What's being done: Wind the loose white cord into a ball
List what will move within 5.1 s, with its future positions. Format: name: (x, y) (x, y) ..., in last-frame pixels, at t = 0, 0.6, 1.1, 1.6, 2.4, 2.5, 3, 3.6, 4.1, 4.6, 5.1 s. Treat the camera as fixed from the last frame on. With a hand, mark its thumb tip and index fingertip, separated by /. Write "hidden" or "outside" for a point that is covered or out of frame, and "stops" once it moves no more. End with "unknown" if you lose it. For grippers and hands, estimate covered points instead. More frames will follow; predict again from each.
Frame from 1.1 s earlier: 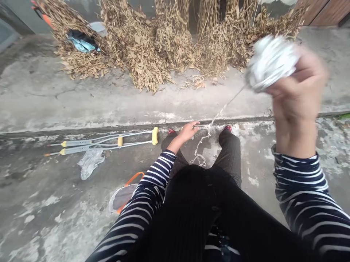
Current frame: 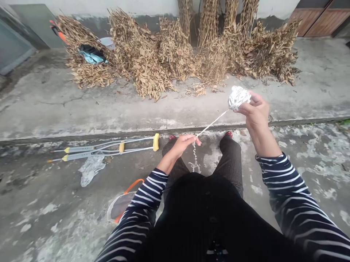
ball of white cord: (239, 98) (215, 127) (218, 129) (229, 107) (253, 63) (252, 60) (238, 70) (224, 103) (233, 100) (220, 109) (225, 111)
left hand: (198, 138)/(199, 145) (201, 123)/(198, 132) (211, 126)/(208, 133) (212, 135)/(211, 141) (204, 138)/(203, 142) (203, 140)/(202, 143) (205, 137)/(205, 131) (208, 131)/(209, 136) (205, 137)/(205, 142) (221, 117)/(221, 115) (215, 134)/(211, 139)
right hand: (238, 105)/(243, 92) (221, 131)/(213, 123) (218, 136)/(220, 118) (225, 116)/(232, 103) (240, 79)/(252, 59) (240, 74)/(253, 54) (235, 80)/(240, 57) (223, 110)/(225, 97) (227, 108)/(232, 94) (216, 118)/(220, 103) (225, 118)/(226, 105)

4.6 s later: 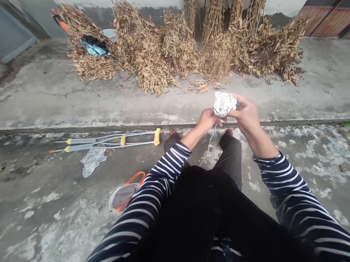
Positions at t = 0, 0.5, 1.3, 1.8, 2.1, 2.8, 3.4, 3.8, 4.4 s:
ball of white cord: (224, 104) (228, 107) (215, 133) (224, 123) (232, 110) (245, 81) (253, 48) (277, 33) hidden
left hand: (224, 113)/(224, 111) (218, 129)/(214, 134) (212, 123)/(210, 127) (219, 127)/(216, 132) (217, 130)/(214, 134) (216, 119)/(211, 125) (209, 122)/(209, 123) (203, 129)/(202, 132) (223, 95)/(222, 91)
right hand: (220, 112)/(224, 97) (228, 114)/(229, 101) (217, 140)/(215, 120) (224, 130)/(224, 118) (227, 117)/(231, 106) (241, 91)/(244, 74) (252, 63)/(259, 33) (271, 49)/(280, 15) unknown

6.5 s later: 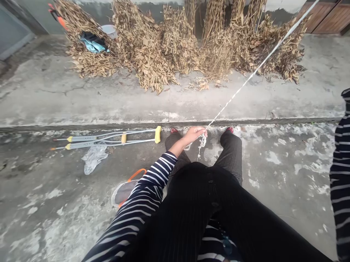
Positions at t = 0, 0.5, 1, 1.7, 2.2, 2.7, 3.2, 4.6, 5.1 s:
ball of white cord: hidden hidden outside (213, 129) (215, 140) (229, 128) (218, 120) (244, 99) (275, 63)
left hand: (208, 131)/(206, 136) (201, 135)/(201, 137) (213, 91)/(211, 81) (210, 129)/(208, 134) (209, 133)/(209, 137) (215, 137)/(212, 142) (206, 138)/(208, 140) (208, 129)/(207, 132) (205, 134)/(203, 138)

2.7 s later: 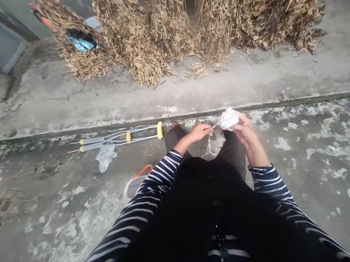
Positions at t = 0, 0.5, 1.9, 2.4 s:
ball of white cord: (228, 119) (216, 111) (242, 83) (278, 27)
left hand: (214, 129)/(212, 135) (205, 131)/(207, 134) (205, 122)/(205, 125) (204, 128)/(202, 131)
right hand: (227, 126)/(229, 111) (215, 118)/(217, 106) (240, 92)/(244, 83) (275, 49)/(277, 34)

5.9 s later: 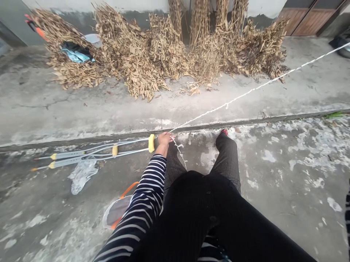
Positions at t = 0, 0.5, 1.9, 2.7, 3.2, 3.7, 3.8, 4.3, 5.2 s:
ball of white cord: hidden (320, 16) (223, 125) (233, 101) (245, 75) (217, 99) (218, 103) (206, 137) (224, 117)
left hand: (172, 132)/(173, 133) (186, 137)/(187, 134) (206, 141)/(206, 147) (190, 138)/(190, 145) (196, 136)/(196, 130) (210, 130)/(208, 136) (208, 136)/(205, 142) (196, 122)/(195, 128) (205, 137)/(204, 142)

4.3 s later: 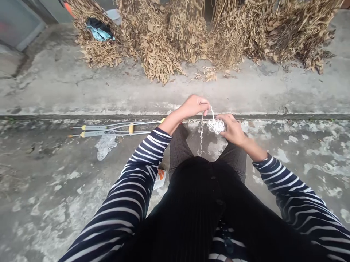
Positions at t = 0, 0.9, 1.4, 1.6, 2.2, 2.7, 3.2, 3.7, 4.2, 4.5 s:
ball of white cord: (217, 126) (240, 106) (279, 75) (309, 53) (237, 84) (249, 76) (237, 94) (227, 109) (225, 120) (236, 115)
left hand: (209, 108)/(207, 115) (216, 125)/(214, 130) (215, 127)/(214, 131) (214, 129)/(214, 131) (231, 97)/(232, 92) (229, 108)/(229, 113) (225, 120)/(224, 125) (219, 110)/(219, 117) (221, 109)/(219, 114) (227, 115)/(222, 121)
right hand: (223, 132)/(215, 119) (235, 113)/(238, 104) (278, 82)/(280, 79) (301, 68)/(304, 62) (234, 93)/(235, 80) (248, 85)/(250, 79) unknown

